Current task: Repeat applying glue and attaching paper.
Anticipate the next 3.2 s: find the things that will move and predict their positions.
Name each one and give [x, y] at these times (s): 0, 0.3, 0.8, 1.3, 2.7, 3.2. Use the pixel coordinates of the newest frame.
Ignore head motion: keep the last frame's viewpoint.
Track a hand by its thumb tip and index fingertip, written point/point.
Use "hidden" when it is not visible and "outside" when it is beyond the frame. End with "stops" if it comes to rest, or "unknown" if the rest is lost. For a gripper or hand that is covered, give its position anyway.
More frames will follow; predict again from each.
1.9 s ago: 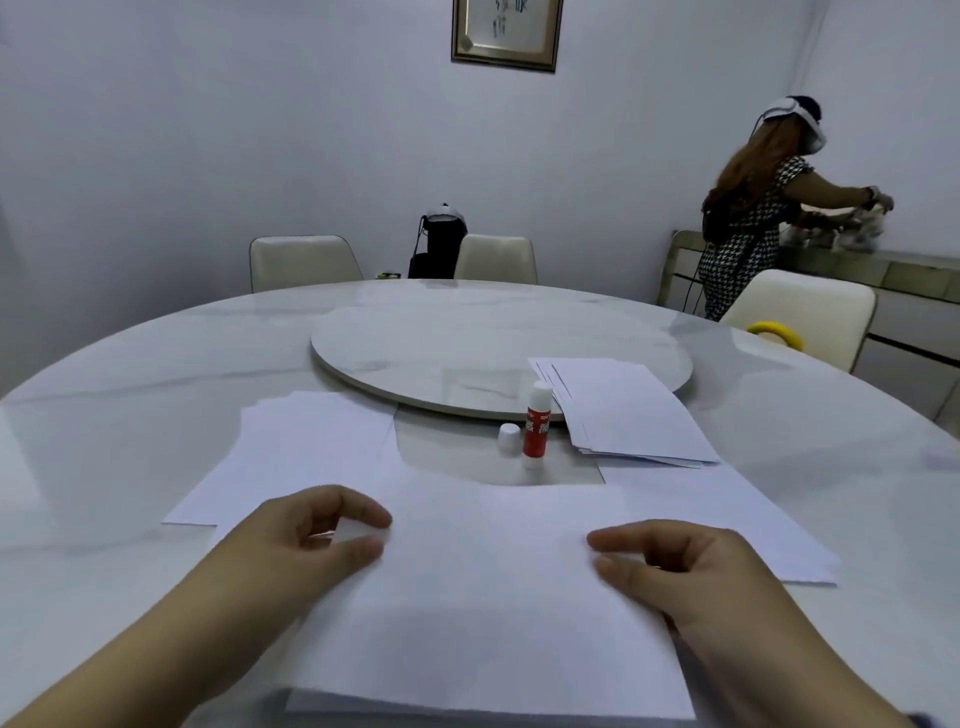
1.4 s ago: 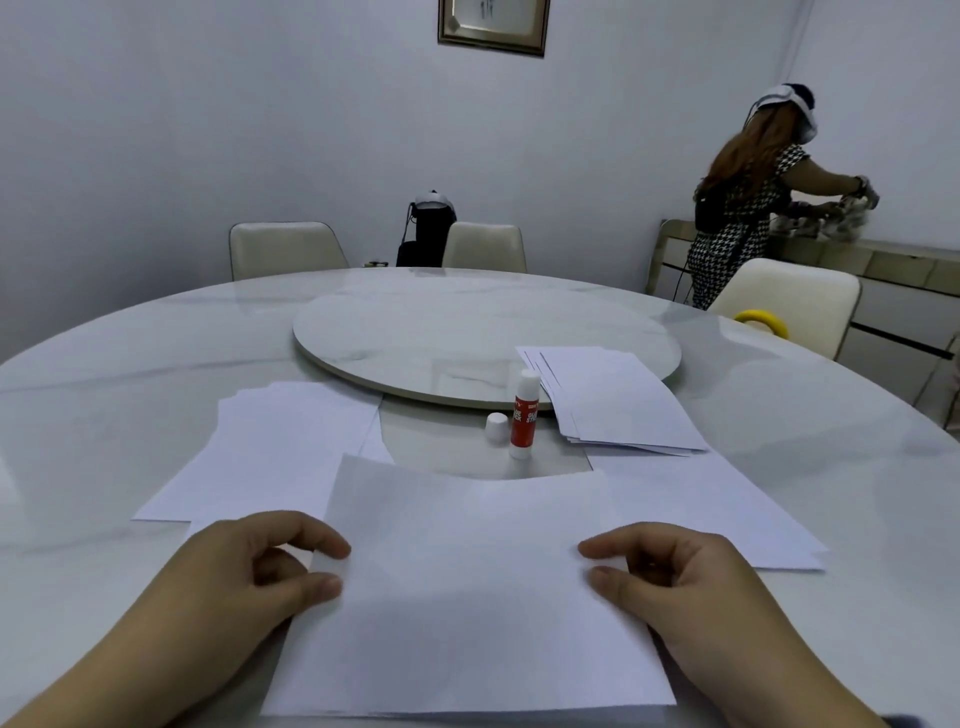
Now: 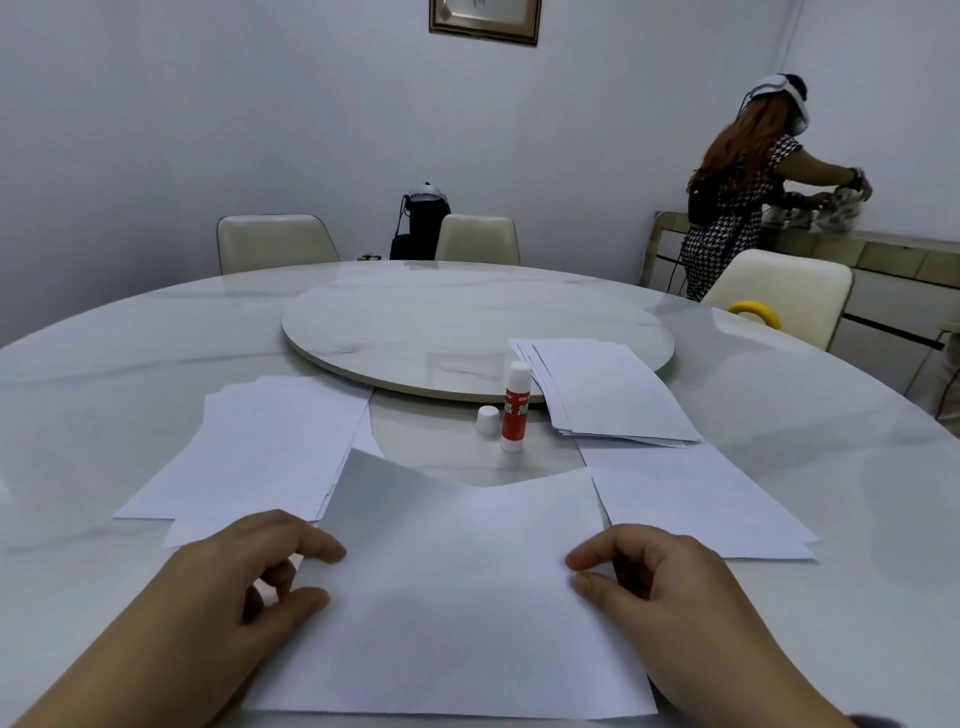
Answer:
white paper sheet: [458, 591] [457, 592] [450, 600] [459, 598] [578, 460] [601, 506]
white paper sheet: [258, 450] [258, 450] [258, 450] [258, 450] [301, 454] [374, 531]
left hand: [313, 613]/[350, 554] [312, 612]/[350, 549] [374, 512]/[397, 470] [435, 546]/[432, 469] [325, 491]/[303, 431] [444, 645]/[472, 508]
right hand: [564, 575]/[565, 580] [566, 574]/[566, 575] [511, 524]/[517, 448] [483, 552]/[499, 481] [719, 491]/[709, 441] [754, 538]/[712, 490]

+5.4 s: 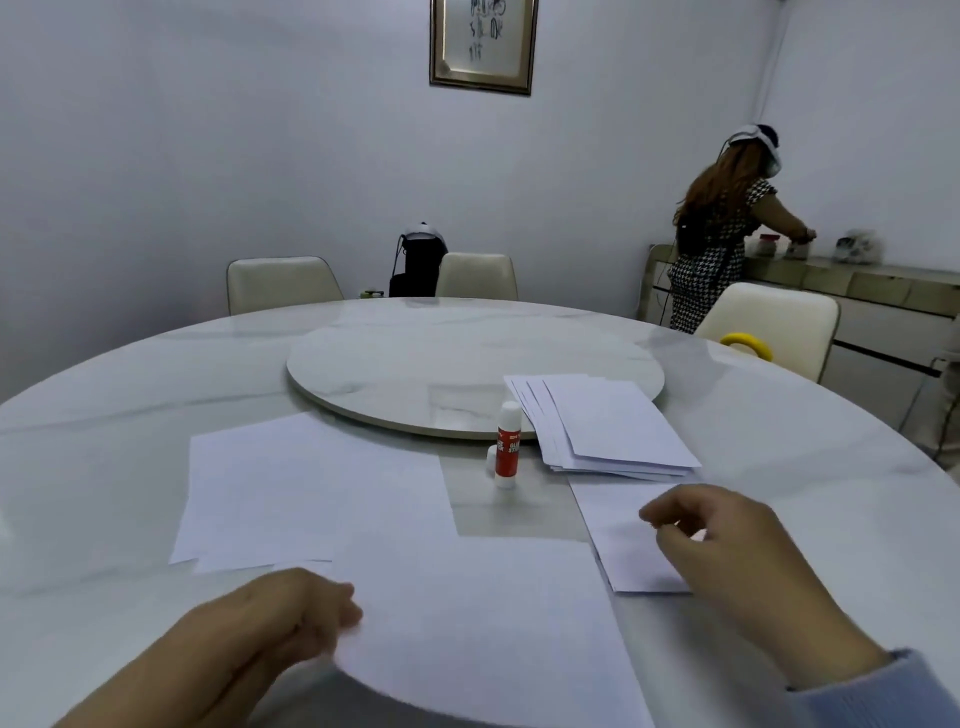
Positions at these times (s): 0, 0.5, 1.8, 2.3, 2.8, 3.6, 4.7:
red and white glue stick: [509, 444] [506, 444] [566, 530] [675, 630] [672, 512] [547, 502] [666, 525]
white paper sheet: hidden [472, 630] [442, 652] [444, 643] [499, 663] [483, 641] [442, 657]
right hand: [655, 533]/[628, 530] [496, 455]/[526, 427] [556, 510]/[563, 517] [656, 595]/[653, 603] [667, 484]/[659, 489] [541, 488]/[546, 494] [653, 493]/[652, 485]

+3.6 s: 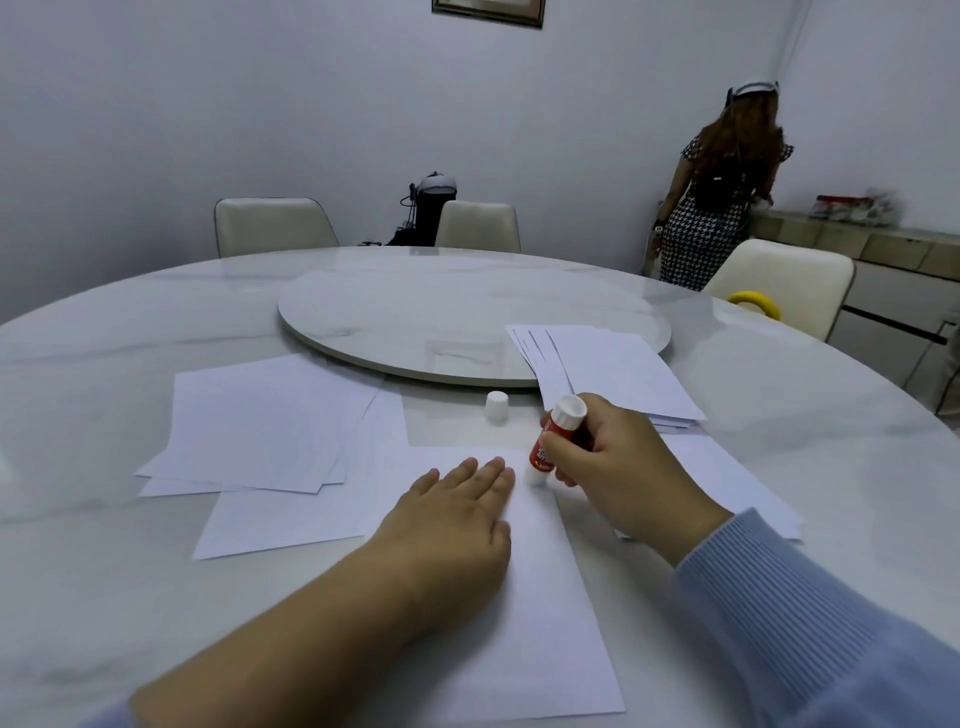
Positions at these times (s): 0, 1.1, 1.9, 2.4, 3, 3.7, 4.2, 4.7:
red and white glue stick: [554, 438] [693, 445] [613, 534] [833, 530] [573, 431] [609, 563] [795, 529] [593, 323]
white paper sheet: [480, 578] [439, 596] [447, 597] [440, 603] [486, 578] [490, 589] [478, 583] [428, 564]
left hand: [506, 504]/[519, 448] [544, 539]/[519, 464] [542, 581]/[533, 486] [531, 602]/[554, 506] [537, 537]/[515, 459] [534, 538]/[517, 459] [513, 533]/[482, 458] [515, 626]/[524, 500]
right hand: [544, 430]/[549, 436] [669, 430]/[669, 420] [597, 534]/[600, 537] [795, 526]/[776, 509] [560, 429]/[559, 430] [583, 572]/[603, 571] [761, 548]/[741, 538] [574, 343]/[576, 317]

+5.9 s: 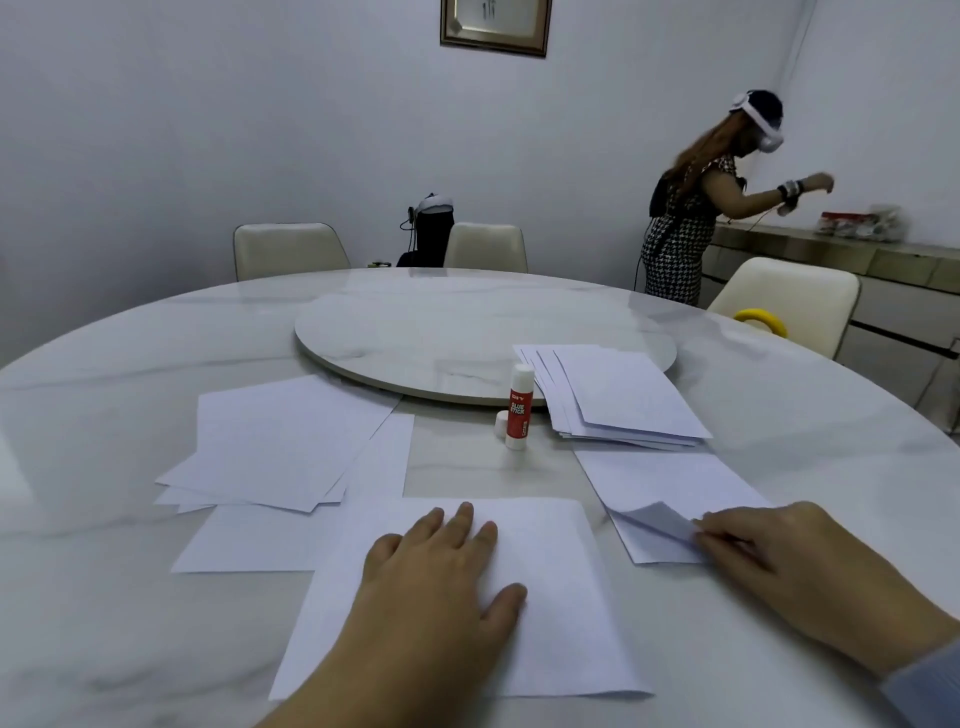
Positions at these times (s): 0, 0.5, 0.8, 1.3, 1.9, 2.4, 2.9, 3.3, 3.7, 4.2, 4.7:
white paper sheet: [675, 492] [666, 462] [614, 480] [468, 529] [473, 550] [470, 559] [469, 576] [465, 580] [463, 582] [463, 587] [463, 594]
left hand: [521, 566]/[498, 489] [525, 555]/[501, 475] [493, 457]/[432, 360] [374, 497]/[375, 481] [355, 549]/[367, 528] [355, 562]/[361, 531] [356, 586]/[364, 557] [343, 593]/[361, 540] [339, 600]/[357, 542] [338, 606]/[356, 548] [342, 615]/[353, 592]
right hand: [692, 527]/[692, 549] [724, 467]/[738, 487] unknown

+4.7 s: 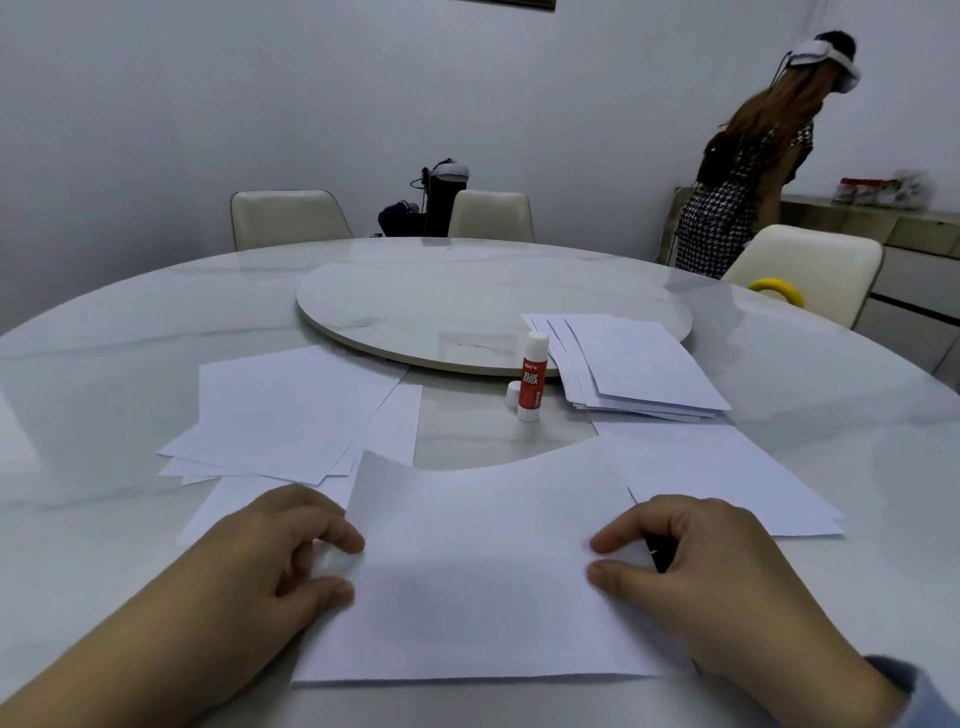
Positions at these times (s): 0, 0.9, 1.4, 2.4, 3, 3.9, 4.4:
red and white glue stick: [533, 377] [533, 377] [533, 377] [533, 377] [533, 377] [545, 362] [680, 389]
white paper sheet: [483, 567] [488, 571] [496, 574] [693, 276] [631, 349] [640, 363] [640, 363]
white paper sheet: [282, 414] [282, 414] [282, 414] [282, 414] [289, 392] [371, 422] hidden
left hand: [355, 587]/[366, 564] [471, 528]/[457, 451] [461, 535]/[421, 446] [348, 454]/[332, 405] [336, 462]/[318, 478] unknown
right hand: [582, 573]/[588, 560] [498, 536]/[528, 455] [534, 523]/[563, 454] [787, 313]/[775, 298] [647, 390]/[652, 375] [532, 358]/[542, 357] [662, 407]/[660, 375]

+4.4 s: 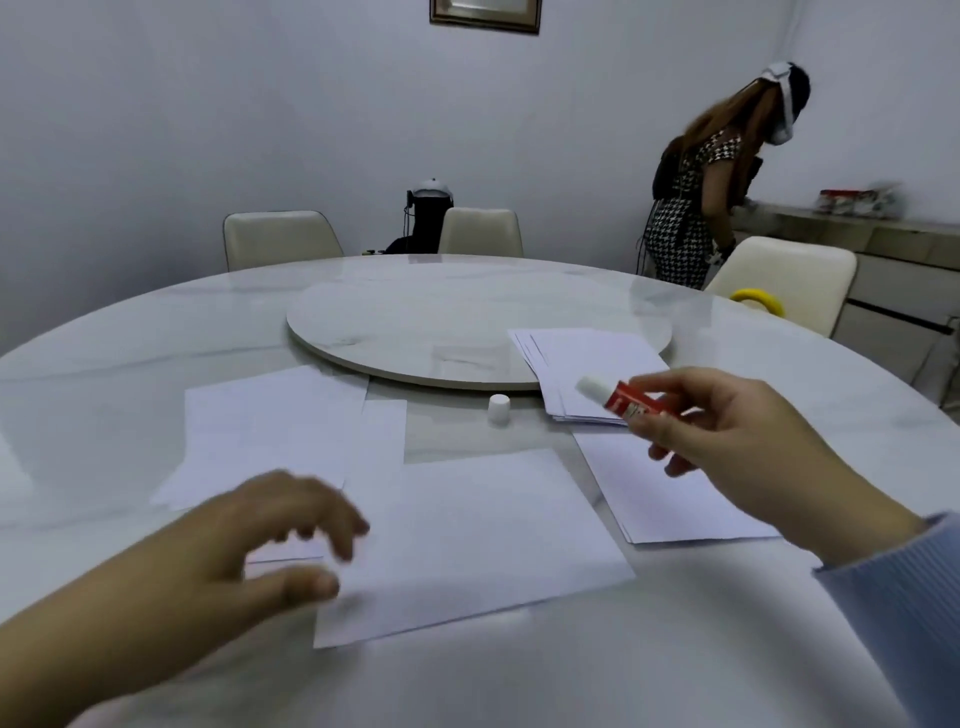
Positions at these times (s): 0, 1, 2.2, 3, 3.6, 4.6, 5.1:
red and white glue stick: [630, 402] [561, 460] [525, 425] [661, 544] [600, 448] [716, 502] [603, 428]
white paper sheet: [468, 540] [429, 550] [489, 604] [476, 582] [464, 595] [460, 588] [498, 625]
left hand: [368, 590]/[393, 531] [530, 544]/[517, 466] [512, 513]/[501, 451] [511, 514]/[506, 455] [554, 559]/[531, 475] [539, 570]/[535, 485] [527, 523]/[499, 454]
right hand: [626, 418]/[623, 388] [542, 444]/[561, 454] [517, 415]/[525, 420] [662, 522]/[653, 529] [589, 434]/[594, 436] [703, 480]/[711, 493] [599, 403]/[602, 406]

